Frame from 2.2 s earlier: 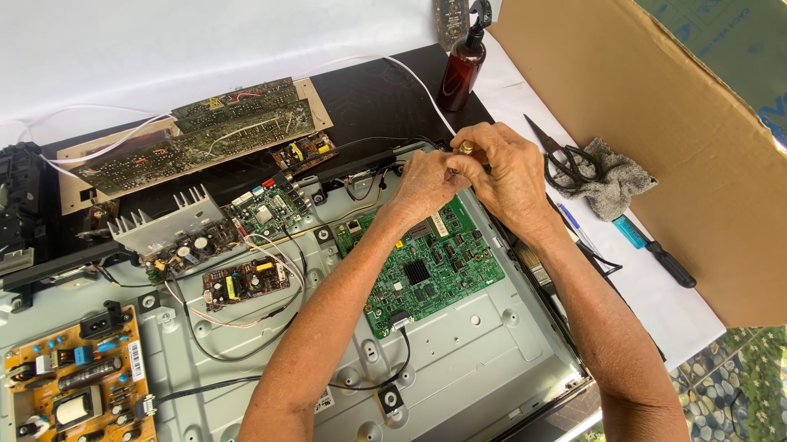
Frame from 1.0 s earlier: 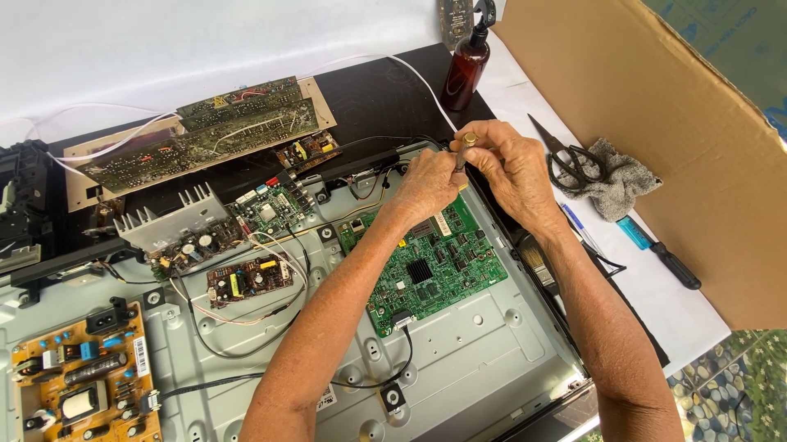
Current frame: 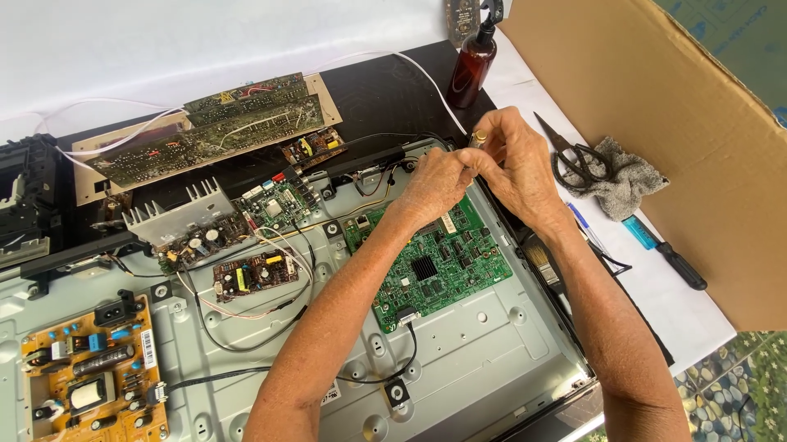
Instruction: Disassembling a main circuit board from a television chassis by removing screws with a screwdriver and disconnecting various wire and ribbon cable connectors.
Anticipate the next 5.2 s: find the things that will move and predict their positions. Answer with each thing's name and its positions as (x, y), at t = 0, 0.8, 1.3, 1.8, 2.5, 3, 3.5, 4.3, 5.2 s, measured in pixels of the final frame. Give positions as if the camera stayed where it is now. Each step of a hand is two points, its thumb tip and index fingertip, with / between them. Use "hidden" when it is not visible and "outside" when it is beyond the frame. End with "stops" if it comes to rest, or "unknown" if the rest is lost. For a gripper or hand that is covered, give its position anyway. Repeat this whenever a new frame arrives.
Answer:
clear-handled screwdriver with brass cap: (475, 146) (476, 152) (564, 166) (449, 275) (360, 333) (361, 336) (366, 334) (565, 336) (581, 279)
left hand: (469, 173)/(469, 180) (474, 170)/(462, 181) (469, 172)/(468, 184) (370, 288)/(348, 307) (321, 334)/(322, 334) (318, 332)/(324, 330) (331, 324)/(332, 318) (329, 316)/(338, 313) (533, 269)/(537, 275)
right hand: (461, 152)/(480, 136) (466, 150)/(464, 140) (638, 151)/(627, 145) (464, 274)/(487, 246) (360, 342)/(363, 319) (360, 343)/(361, 327) (363, 342)/(364, 327) (579, 328)/(594, 304) (539, 277)/(543, 280)

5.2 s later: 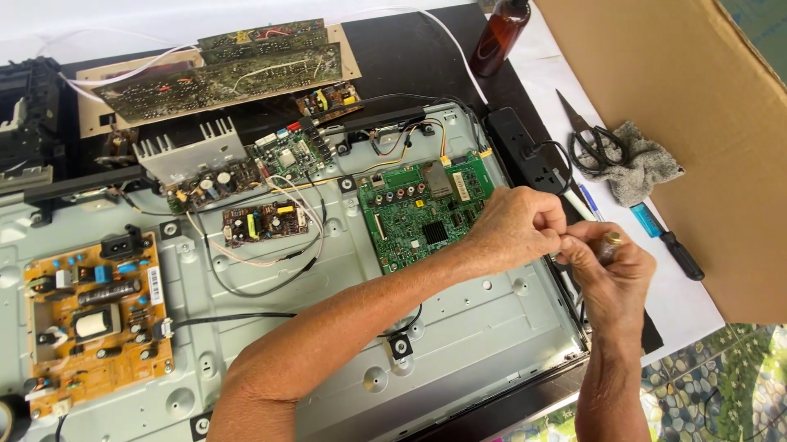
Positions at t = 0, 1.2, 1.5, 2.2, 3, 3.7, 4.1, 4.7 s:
clear-handled screwdriver with brass cap: (599, 249) (558, 209) (564, 206) (554, 206) (516, 207) (523, 198) stops
left hand: (550, 237)/(554, 242) (530, 205)/(535, 213) (535, 201)/(538, 211) (523, 212)/(520, 217) (507, 205)/(500, 209) (499, 194)/(505, 198) (500, 195)/(502, 202) (502, 204)/(501, 206)
right hand: (556, 245)/(559, 248) (528, 210)/(529, 212) (532, 207)/(532, 210) (531, 212)/(531, 214) (518, 221)/(518, 230) (506, 225)/(509, 224) stops

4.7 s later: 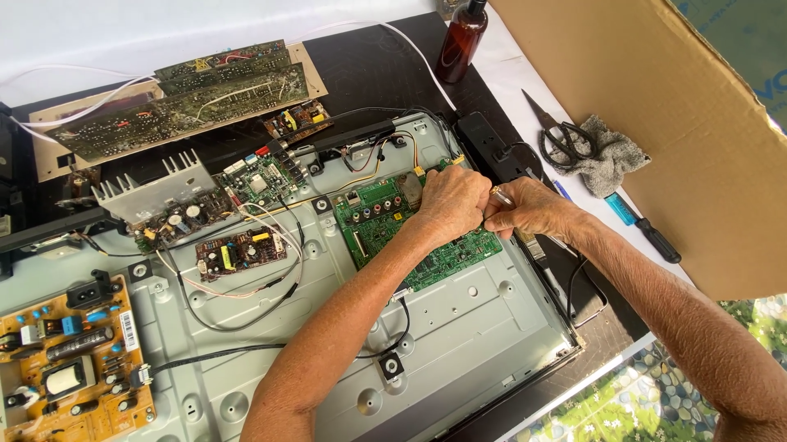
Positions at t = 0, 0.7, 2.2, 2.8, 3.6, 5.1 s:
clear-handled screwdriver with brass cap: (499, 196) (501, 196) (517, 206) (548, 224) (538, 220) (518, 212)
left hand: (477, 208)/(476, 210) (477, 209)/(476, 211) (485, 219)/(480, 226) (481, 217)/(490, 229) (483, 222)/(472, 226) (482, 228)/(480, 227)
right hand: (487, 232)/(488, 224) (487, 230)/(492, 225) (500, 221)/(497, 222) (563, 223)/(547, 221) (549, 220)/(542, 212) (523, 208)/(515, 190)

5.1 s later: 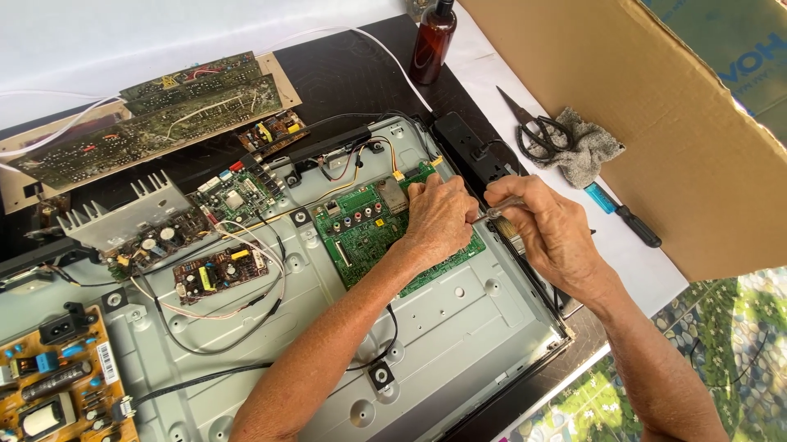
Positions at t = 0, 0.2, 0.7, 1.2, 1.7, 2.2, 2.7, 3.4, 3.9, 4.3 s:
clear-handled screwdriver with brass cap: (496, 212) (492, 209) (483, 207) (509, 211) (511, 209) (516, 208) (522, 210) (499, 222) (495, 219) (493, 219)
right hand: (500, 209)/(491, 191) (486, 209)/(483, 197) (471, 212)/(474, 197) (523, 204)/(533, 189) (526, 199)/(537, 184) (534, 198)/(544, 183) (539, 199)/(550, 185) (474, 230)/(480, 225) (472, 223)/(474, 224) (469, 223)/(473, 225)

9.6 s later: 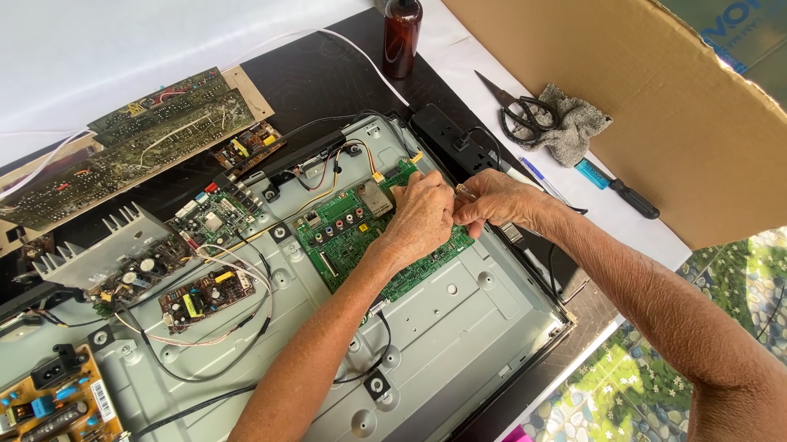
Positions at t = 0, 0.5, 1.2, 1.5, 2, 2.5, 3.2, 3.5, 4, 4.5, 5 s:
clear-handled screwdriver with brass cap: (464, 193) (460, 191) (466, 192) (468, 193) (502, 185) (501, 208) stops
right hand: (456, 222)/(459, 221) (454, 223)/(459, 219) (451, 224)/(461, 221) (453, 225)/(457, 221) (497, 190)/(488, 193) (501, 213)/(493, 203) (497, 208)/(490, 202) (496, 207)/(490, 201) (491, 207)/(484, 200) stops

